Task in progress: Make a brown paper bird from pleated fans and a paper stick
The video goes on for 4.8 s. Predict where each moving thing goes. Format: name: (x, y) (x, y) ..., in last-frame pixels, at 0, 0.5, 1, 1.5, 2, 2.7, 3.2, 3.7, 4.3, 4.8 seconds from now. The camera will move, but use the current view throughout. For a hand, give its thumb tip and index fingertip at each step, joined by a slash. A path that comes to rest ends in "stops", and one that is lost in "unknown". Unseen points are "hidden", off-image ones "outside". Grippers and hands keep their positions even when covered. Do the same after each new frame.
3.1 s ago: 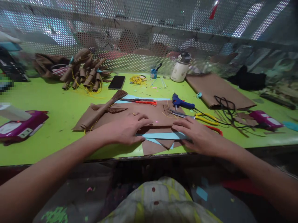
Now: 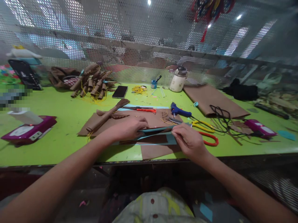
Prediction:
light blue paper sheet: (156, 139) (151, 142) (151, 142) (152, 146) (148, 152) (154, 153) stops
long light blue paper sheet: hidden (159, 130) (159, 131) (159, 132) (162, 136) (161, 131) (157, 128) (155, 127) stops
small brown paper scraps: hidden (163, 139) (165, 141) (168, 140) (170, 148) (173, 150) (170, 148) (169, 136) (164, 133) (164, 134)
right hand: (176, 136)/(173, 136) (176, 148)/(171, 149) (176, 149)/(171, 150) (174, 157)/(166, 157) (176, 170)/(169, 172) (182, 172)/(177, 159) (177, 163)/(170, 149) (175, 140)/(169, 135) (165, 136)/(164, 134) (170, 138)/(170, 141)

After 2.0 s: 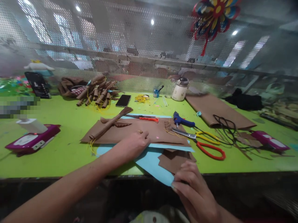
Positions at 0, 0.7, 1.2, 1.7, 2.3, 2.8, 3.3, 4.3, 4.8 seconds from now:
light blue paper sheet: (151, 165) (157, 165) (157, 165) (157, 165) (157, 165) (157, 165) (157, 165) (158, 180) (184, 154)
long light blue paper sheet: (165, 147) (164, 141) (160, 138) (158, 136) (158, 136) (158, 135) (159, 137) (181, 154) (181, 154)
small brown paper scraps: (175, 161) (178, 163) (174, 160) (173, 147) (167, 144) (167, 145) (165, 146) hidden hidden
left hand: (145, 142)/(150, 142) (145, 141)/(146, 142) (146, 139)/(145, 141) (145, 139)/(145, 140) (145, 138)/(146, 138) (145, 138)/(146, 138) (145, 139)/(145, 139) (176, 156)/(175, 151) (175, 159)/(179, 151)
right hand: (181, 187)/(174, 189) (188, 190)/(182, 174) (182, 177)/(174, 162) (179, 151)/(173, 146) (169, 147)/(168, 145) (174, 149)/(174, 152) (174, 159)/(167, 151) (184, 213)/(170, 196) unknown

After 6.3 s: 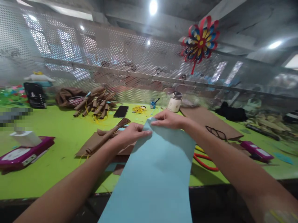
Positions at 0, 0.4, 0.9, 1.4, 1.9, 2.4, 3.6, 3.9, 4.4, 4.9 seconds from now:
light blue paper sheet: (156, 173) (156, 160) (153, 137) (173, 145) (159, 152) (158, 154) (157, 144) stops
left hand: (153, 133)/(153, 135) (146, 125)/(147, 127) (134, 115)/(134, 116) (155, 138)/(151, 123) (139, 156)/(141, 155) (139, 169)/(141, 159) (140, 159)/(135, 156) (140, 158)/(137, 144) (140, 159)/(136, 155) (139, 160)/(134, 162)
right hand: (154, 123)/(156, 127) (176, 114)/(172, 119) (171, 137)/(169, 138) (185, 141)/(184, 140) (186, 147)/(184, 136) (195, 172)/(181, 166) (182, 157)/(185, 160) (182, 156)/(182, 155) (183, 157)/(181, 148) (183, 157)/(181, 151)

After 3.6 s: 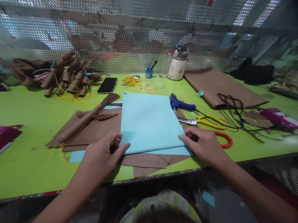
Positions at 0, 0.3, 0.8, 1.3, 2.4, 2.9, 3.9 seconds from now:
left hand: (127, 144)/(121, 141) (126, 143)/(122, 127) (126, 145)/(121, 141) (126, 146)/(121, 149) (133, 163)/(149, 149) (137, 163)/(150, 151) (139, 172)/(148, 154)
right hand: (181, 137)/(185, 139) (181, 136)/(181, 134) (183, 137)/(181, 126) (183, 136)/(181, 129) (184, 136)/(181, 135) (167, 161)/(159, 150) (189, 164)/(183, 144)

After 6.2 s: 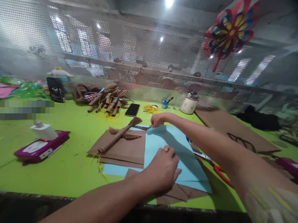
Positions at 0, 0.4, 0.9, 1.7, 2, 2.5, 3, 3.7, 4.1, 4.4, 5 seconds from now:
red and black utility knife: (148, 128) (158, 120) (214, 145) (242, 179) (241, 183) (242, 186) (236, 183) (227, 186) (219, 184) (219, 191) (247, 191)
left hand: (182, 171)/(177, 165) (182, 172)/(177, 165) (188, 173)/(179, 162) (185, 167)/(187, 160) (186, 168)/(189, 167) (183, 166)/(189, 166) (183, 165)/(189, 166) (184, 167)/(189, 165) (184, 167)/(190, 165) (184, 167)/(189, 164) (184, 169)/(186, 160)
right hand: (152, 133)/(154, 129) (160, 123)/(159, 119) (211, 146)/(208, 143) (236, 183)/(226, 174) (236, 187)/(224, 175) (243, 192)/(228, 179) (236, 189)/(222, 178) (232, 193)/(217, 182) (219, 189)/(208, 181) (223, 196)/(211, 187) (248, 194)/(233, 180)

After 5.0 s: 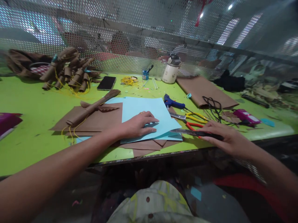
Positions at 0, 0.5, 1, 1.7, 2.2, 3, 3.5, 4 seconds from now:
red and black utility knife: (200, 134) (184, 122) (199, 127) (208, 136) (206, 133) (182, 136) (182, 135) (179, 135)
light blue paper sheet: (148, 112) (148, 112) (148, 111) (149, 113) (149, 112) (148, 114) (149, 116) (146, 119)
left hand: (156, 130)/(159, 123) (149, 128)/(152, 125) (154, 129)/(152, 127) (157, 135)/(156, 126) (156, 134)/(154, 125) (152, 128)/(154, 123) (145, 131)/(148, 132) (135, 131)/(143, 129)
right hand: (203, 137)/(194, 131) (186, 126)/(183, 120) (201, 131)/(197, 125) (212, 142)/(206, 133) (211, 140)/(206, 129) (179, 138)/(180, 137) (180, 138)/(177, 134) (177, 139)/(174, 135)

